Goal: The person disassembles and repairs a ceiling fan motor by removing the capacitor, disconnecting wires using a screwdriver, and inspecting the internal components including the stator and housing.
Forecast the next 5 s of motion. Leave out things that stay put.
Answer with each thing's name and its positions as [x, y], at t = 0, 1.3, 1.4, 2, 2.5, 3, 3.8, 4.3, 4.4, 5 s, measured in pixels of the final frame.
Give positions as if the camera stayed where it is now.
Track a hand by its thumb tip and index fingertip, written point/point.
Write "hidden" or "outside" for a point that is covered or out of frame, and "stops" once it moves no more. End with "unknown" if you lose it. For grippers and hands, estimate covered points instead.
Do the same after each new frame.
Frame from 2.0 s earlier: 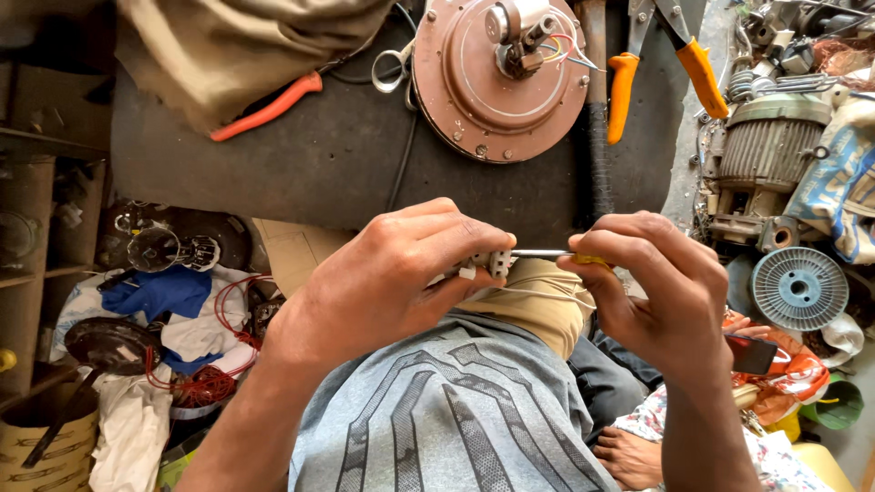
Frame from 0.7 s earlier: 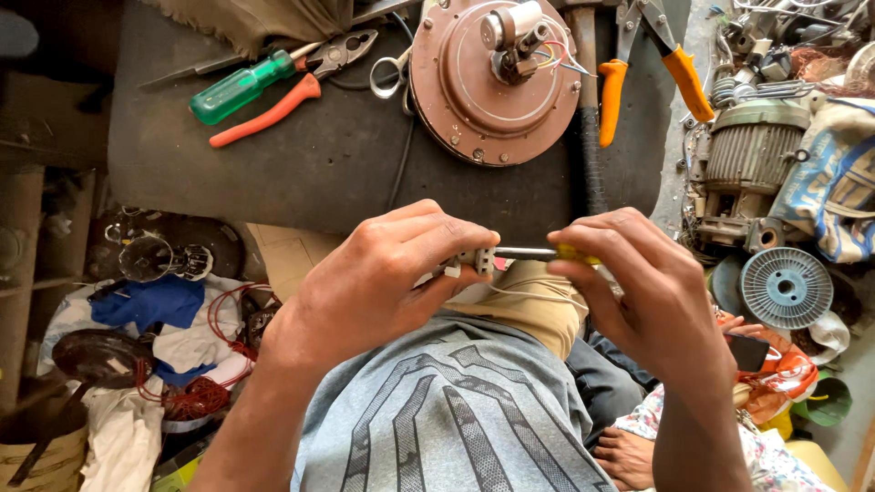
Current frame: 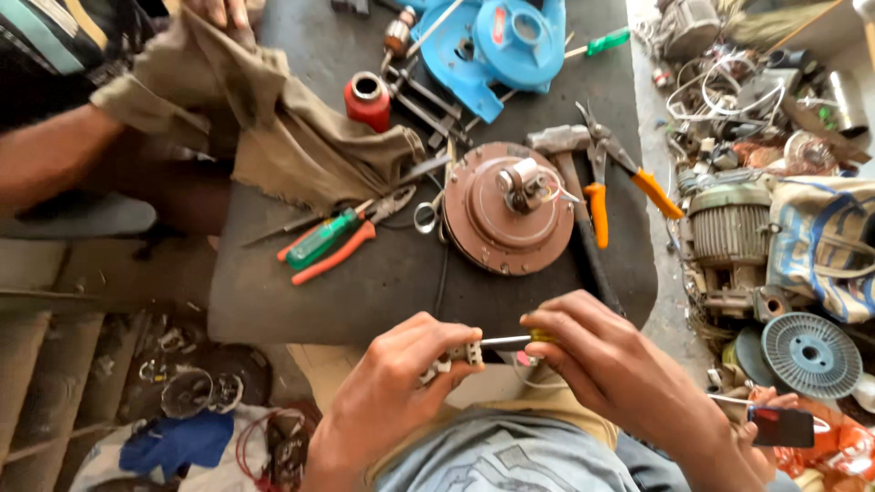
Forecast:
yellow-handled screwdriver: [530, 338] [579, 333] [581, 331] [592, 263] [584, 263] [567, 253] [559, 245] [562, 245] stops
white plastic ring bracket with terminal block: [457, 357] [395, 257] [391, 251] stops
white cylindrical capacitor: [517, 175] [517, 175] [517, 175] [514, 194] [512, 211] [512, 213] [518, 219] [519, 220] [520, 216] [514, 215]
left hand: [474, 372]/[471, 334] [442, 280]/[448, 232] [479, 268]/[488, 214] [538, 225]/[549, 167] [531, 229]/[531, 180] [539, 224]/[528, 189] [543, 229]/[532, 190] [545, 231]/[532, 190] [544, 232]/[529, 195] [535, 235]/[521, 214]
right hand: [535, 354]/[535, 326] [546, 309]/[560, 306] [551, 314]/[564, 307] [582, 269]/[592, 251] [574, 261]/[580, 249] [557, 245]/[560, 231] [554, 247]/[558, 229] [563, 250]/[565, 233] stops

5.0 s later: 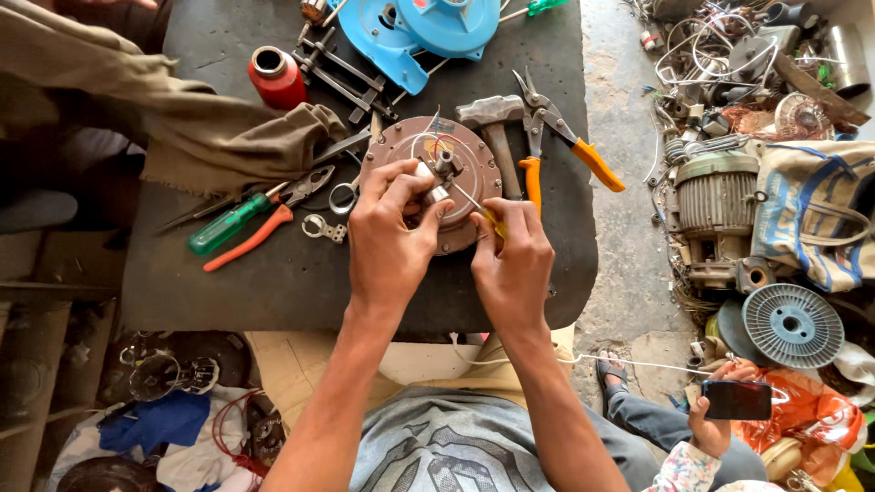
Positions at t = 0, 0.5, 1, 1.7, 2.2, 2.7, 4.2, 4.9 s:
yellow-handled screwdriver: [485, 215] [484, 221] [484, 220] [478, 219] [484, 222] [490, 198] [490, 233] [479, 272]
white cylindrical capacitor: [429, 182] [427, 178] [428, 178] [428, 178] [430, 182] [428, 181] [412, 200] [399, 186]
left hand: [447, 202]/[430, 180] [443, 199]/[431, 186] [447, 198]/[434, 182] [442, 204]/[439, 193] [447, 207]/[440, 195] [443, 203]/[432, 193] [429, 225]/[420, 209] [416, 191]/[380, 157]
right hand: [479, 215]/[488, 204] [477, 218]/[485, 208] [477, 221]/[488, 210] [477, 218]/[480, 214] [482, 218]/[485, 215] [460, 193]/[469, 190] [466, 227]/[474, 230] [472, 267]/[479, 255]

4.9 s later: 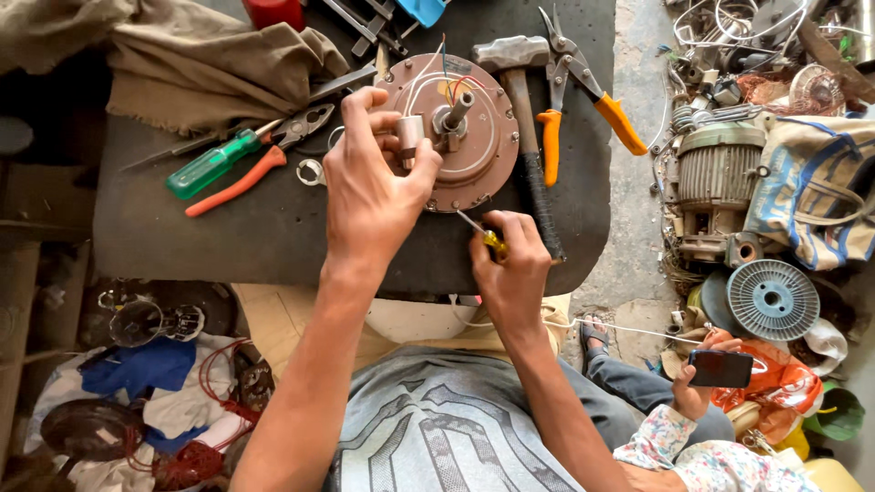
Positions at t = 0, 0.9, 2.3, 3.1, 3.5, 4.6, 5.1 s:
yellow-handled screwdriver: [487, 236] [468, 206] [544, 163] [530, 257] [501, 234] [489, 247] [488, 291]
white plastic ring bracket with terminal block: [312, 172] hidden hidden [324, 188] [404, 229] [415, 230] [434, 240]
white cylindrical capacitor: [410, 135] [425, 144] [417, 110] stops
dark metal ring clamp: [447, 126] [447, 126] [521, 120] [533, 113] stops
left hand: [429, 142]/[391, 99] [427, 144]/[406, 108] [379, 122]/[372, 119] [313, 195]/[314, 178] [395, 219]/[396, 206] [425, 245]/[416, 222] [443, 257]/[430, 224]
right hand: [479, 231]/[489, 218] [460, 187]/[445, 149] [523, 141]/[552, 122] [502, 215]/[507, 204] [490, 213]/[497, 201] [498, 229]/[501, 216] [459, 249]/[487, 252]

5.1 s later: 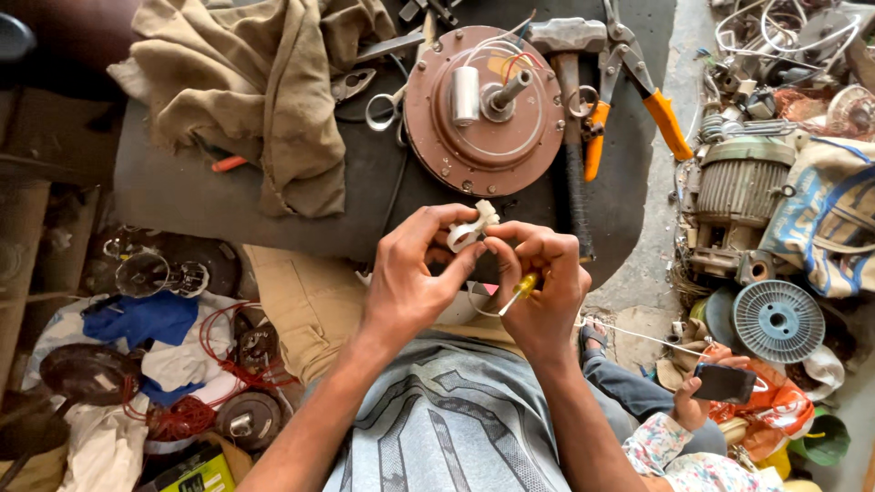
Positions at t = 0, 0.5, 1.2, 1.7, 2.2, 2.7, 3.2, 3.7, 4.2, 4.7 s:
yellow-handled screwdriver: [522, 288] [525, 282] [565, 140] [562, 139] [576, 131] [565, 164] [555, 163] [554, 164] [557, 165] [558, 157]
white plastic ring bracket with terminal block: [472, 228] [490, 231] [515, 111] [513, 113] [523, 106] stops
left hand: [480, 247]/[470, 211] [492, 250]/[490, 216] [519, 138]/[517, 99] [523, 132]/[521, 82] [520, 131]/[523, 81] [522, 123]/[522, 82] stops
right hand: [496, 241]/[527, 249] [502, 233]/[528, 216] [527, 123]/[540, 83] [529, 125]/[537, 84] [530, 115]/[561, 100] [553, 169]/[577, 154] [550, 170]/[567, 158] [549, 173]/[567, 159] [552, 173]/[570, 159] [564, 154]/[561, 158]

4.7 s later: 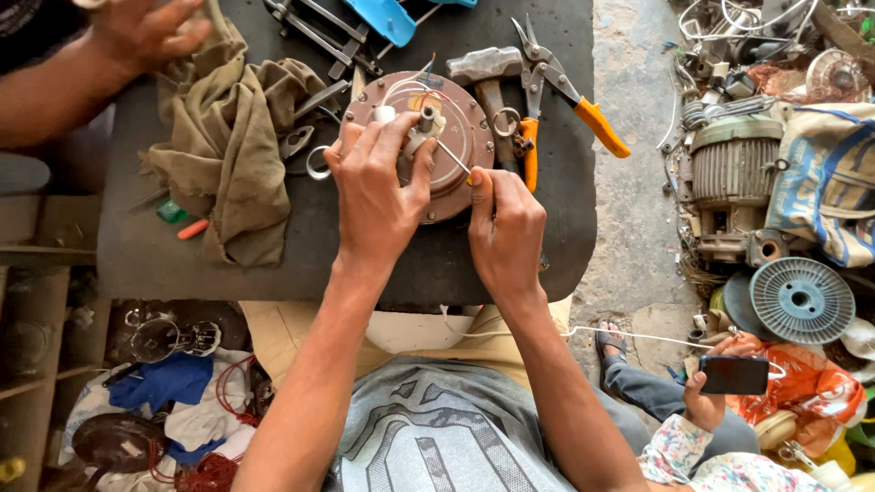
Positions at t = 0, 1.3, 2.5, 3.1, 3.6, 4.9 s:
right hand: [475, 171]/[477, 174] [470, 168]/[477, 179] [461, 172]/[478, 174] [455, 169]/[466, 177] [457, 184]/[440, 153] [447, 164]/[434, 134]

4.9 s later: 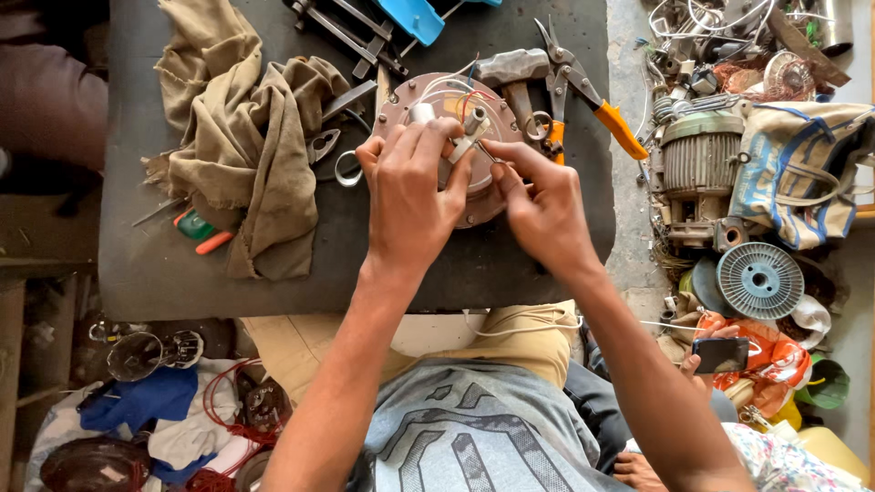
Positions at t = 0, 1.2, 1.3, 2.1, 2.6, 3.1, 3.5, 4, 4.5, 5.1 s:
yellow-handled screwdriver: [513, 172] [506, 188] [510, 189] [540, 195] [515, 191] [516, 191] [513, 187] [512, 188] stops
right hand: [494, 169]/[479, 139] [485, 170]/[475, 146] [485, 174]/[475, 149] [539, 196]/[534, 180] [513, 195]/[520, 182] [508, 187]/[513, 176] [504, 190]/[519, 175] [502, 192]/[518, 175] [501, 184]/[514, 178] [495, 183]/[513, 176]

